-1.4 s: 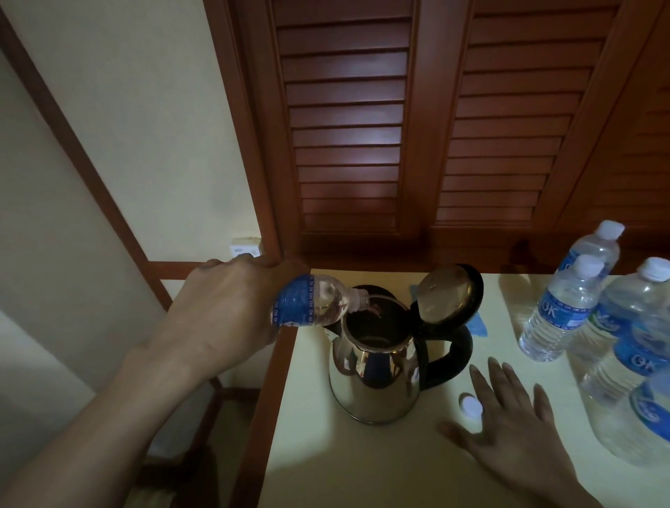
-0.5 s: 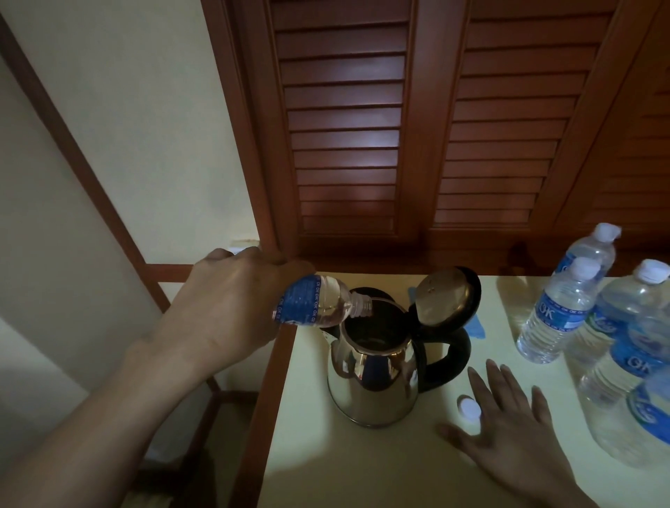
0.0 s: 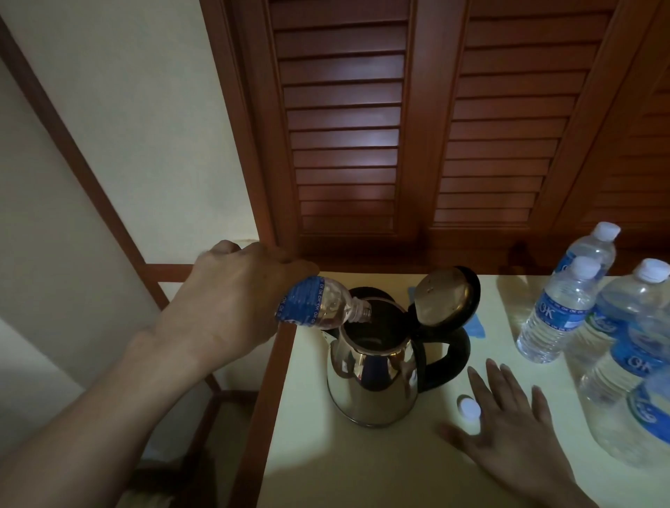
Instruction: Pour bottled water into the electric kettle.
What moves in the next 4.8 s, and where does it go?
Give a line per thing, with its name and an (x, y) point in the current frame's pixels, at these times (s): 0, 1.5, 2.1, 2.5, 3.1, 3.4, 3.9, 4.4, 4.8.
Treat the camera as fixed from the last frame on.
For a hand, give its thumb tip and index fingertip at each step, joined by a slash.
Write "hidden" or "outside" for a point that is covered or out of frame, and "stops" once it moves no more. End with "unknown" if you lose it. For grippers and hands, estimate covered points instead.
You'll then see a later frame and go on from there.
clear water bottle with blue label: (289, 297) (291, 296) (294, 299) (297, 295) (302, 292) (303, 291) (313, 286) (302, 292) (314, 281)
white bottle cap: (470, 408) (470, 408) (470, 408) (470, 408) (470, 408) (470, 408) (470, 408) (471, 409) (524, 309)
left hand: (279, 317)/(303, 278) (277, 315)/(310, 275) (283, 317)/(314, 277) (292, 299)/(319, 269) (289, 287)/(312, 275) (276, 317)/(306, 280) (317, 271)/(344, 257) (301, 319)/(327, 267) (330, 316)/(325, 255)
right hand: (441, 420)/(473, 361) (444, 422)/(473, 363) (443, 420)/(474, 362) (448, 422)/(475, 363) (444, 421)/(474, 362) (445, 422)/(474, 361) (446, 422)/(474, 361) (459, 414)/(463, 396) (520, 306)/(514, 302)

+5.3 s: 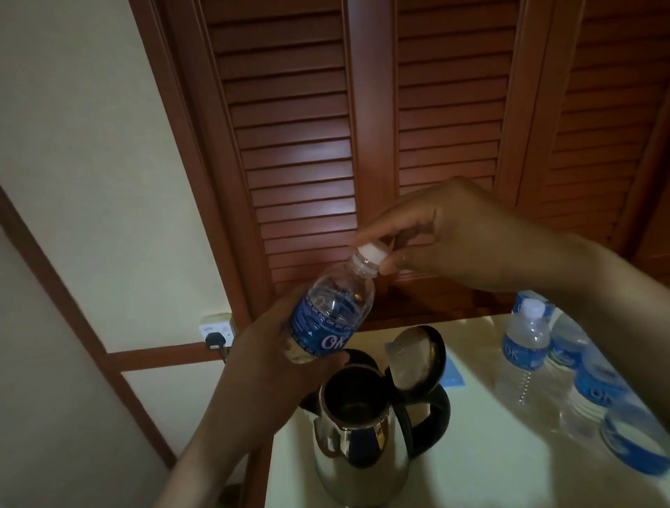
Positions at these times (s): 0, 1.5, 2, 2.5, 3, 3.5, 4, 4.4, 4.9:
clear water bottle with blue label: (321, 323) (316, 293) (325, 297) (343, 286) (401, 264) (581, 254) (570, 423) (574, 420) (568, 422)
white bottle cap: (373, 251) (354, 231) (372, 240) (391, 222) (464, 186) outside (601, 367) (596, 362) (592, 368)
left hand: (351, 364)/(328, 303) (336, 320)/(317, 262) (344, 325)/(327, 273) (366, 318)/(346, 260) (439, 298)/(413, 229) (663, 309)/(632, 237) (614, 456)/(585, 394) (599, 448)/(543, 382) (537, 375)/(507, 336)
right hand: (380, 273)/(350, 237) (352, 233)/(340, 229) (375, 258)/(346, 235) (383, 242)/(360, 206) (461, 196)/(435, 168) outside/(630, 97) (592, 378)/(578, 366) (586, 384)/(572, 357) (537, 299)/(519, 280)

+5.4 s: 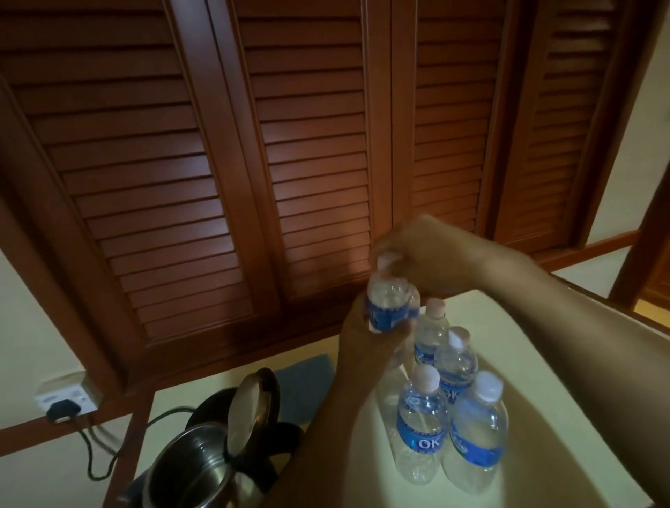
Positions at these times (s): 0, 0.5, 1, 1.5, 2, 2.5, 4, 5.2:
slim water bottle with blue label: (387, 314) (268, 193) (51, 359) (51, 407) (66, 397) (70, 395) outside (54, 493)
translucent white bottle cap: (388, 262) (304, 71) (56, 250) outside (1, 303) outside outside outside
left hand: (416, 324)/(393, 296) (312, 220)/(276, 144) (97, 393)/(86, 315) (90, 438)/(63, 354) (100, 429)/(77, 344) (103, 426)/(78, 340) outside/(69, 463) outside/(60, 470)
right hand: (383, 265)/(371, 266) (260, 27)/(271, 54) (108, 274)/(46, 273) (12, 370)/outside (12, 317)/outside outside outside/(295, 498) outside/(299, 490)

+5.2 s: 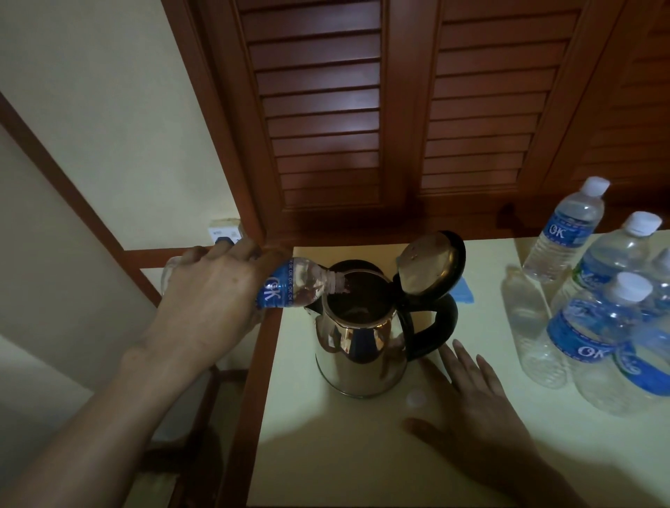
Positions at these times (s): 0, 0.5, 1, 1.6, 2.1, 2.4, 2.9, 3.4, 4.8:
slim water bottle with blue label: (262, 282) (261, 280) (272, 269) (276, 264) (281, 259) (283, 257) (283, 255) (278, 265) (273, 242)
left hand: (246, 324)/(265, 268) (257, 305)/(272, 252) (258, 301)/(289, 246) (259, 301)/(294, 246) (262, 293)/(301, 241) (265, 296)/(305, 241) (260, 296)/(304, 240) (262, 301)/(300, 248) (256, 265)/(300, 220)
right hand: (403, 411)/(454, 344) (401, 412)/(451, 342) (402, 411)/(436, 337) (404, 410)/(430, 332) (405, 409)/(441, 338) (403, 410)/(442, 342) (402, 411)/(441, 342) (403, 409)/(441, 343) (402, 412)/(421, 340)

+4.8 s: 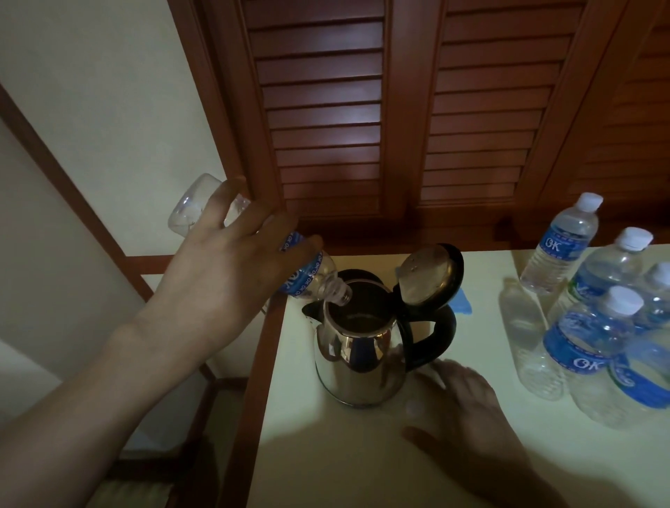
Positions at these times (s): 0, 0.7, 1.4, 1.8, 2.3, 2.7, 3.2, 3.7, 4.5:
slim water bottle with blue label: (277, 252) (306, 264) (329, 227) (334, 214) (341, 201) (344, 200) (360, 182) (553, 104) (570, 289)
translucent white bottle cap: (415, 408) (512, 252) (373, 155) (383, 133) (396, 118) (400, 129) (426, 84) outside (601, 245)
left hand: (260, 274)/(304, 232) (330, 288)/(316, 239) (359, 258)/(334, 193) (364, 243)/(337, 180) (369, 232)/(348, 175) (372, 227)/(347, 174) (394, 208)/(369, 150) (573, 142)/(560, 91) (571, 314)/(560, 276)
right hand: (401, 421)/(420, 350) (506, 256)/(499, 242) (361, 141)/(381, 170) (386, 151)/(356, 137) (393, 147)/(358, 123) (381, 97)/(411, 156) (430, 108)/(388, 92) outside (580, 251)/(564, 245)

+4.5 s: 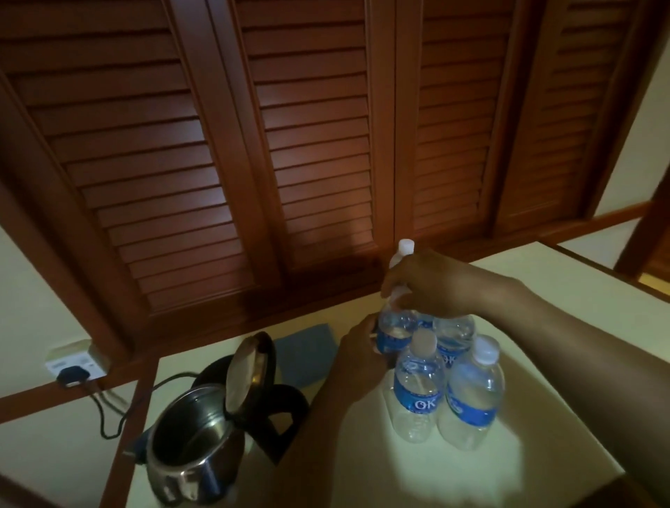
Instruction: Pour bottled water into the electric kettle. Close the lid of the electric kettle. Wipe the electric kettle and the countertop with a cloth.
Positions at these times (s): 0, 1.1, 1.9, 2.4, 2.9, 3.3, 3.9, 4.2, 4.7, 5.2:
slim water bottle with blue label: (395, 335) (381, 341) stops
translucent white bottle cap: (400, 294) (374, 303) stops
hinged black and steel kettle lid: (250, 377) hidden (236, 372) (183, 420) (185, 423) (190, 426) stops
blue cloth: (306, 355) (306, 355) (306, 355) (306, 355) (306, 355) (285, 352) (337, 489) outside outside outside
left hand: (409, 354)/(395, 319) (314, 273)/(333, 232) outside/(165, 460) outside/(173, 445) outside/(173, 433) outside/(176, 441) outside/(174, 452) outside/(171, 441) stops
right hand: (391, 300)/(382, 296) (328, 264)/(320, 257) (212, 441)/(213, 331) (150, 495)/(141, 412) (151, 496)/(150, 420) (272, 343)/(273, 323) outside/(288, 482) outside outside outside

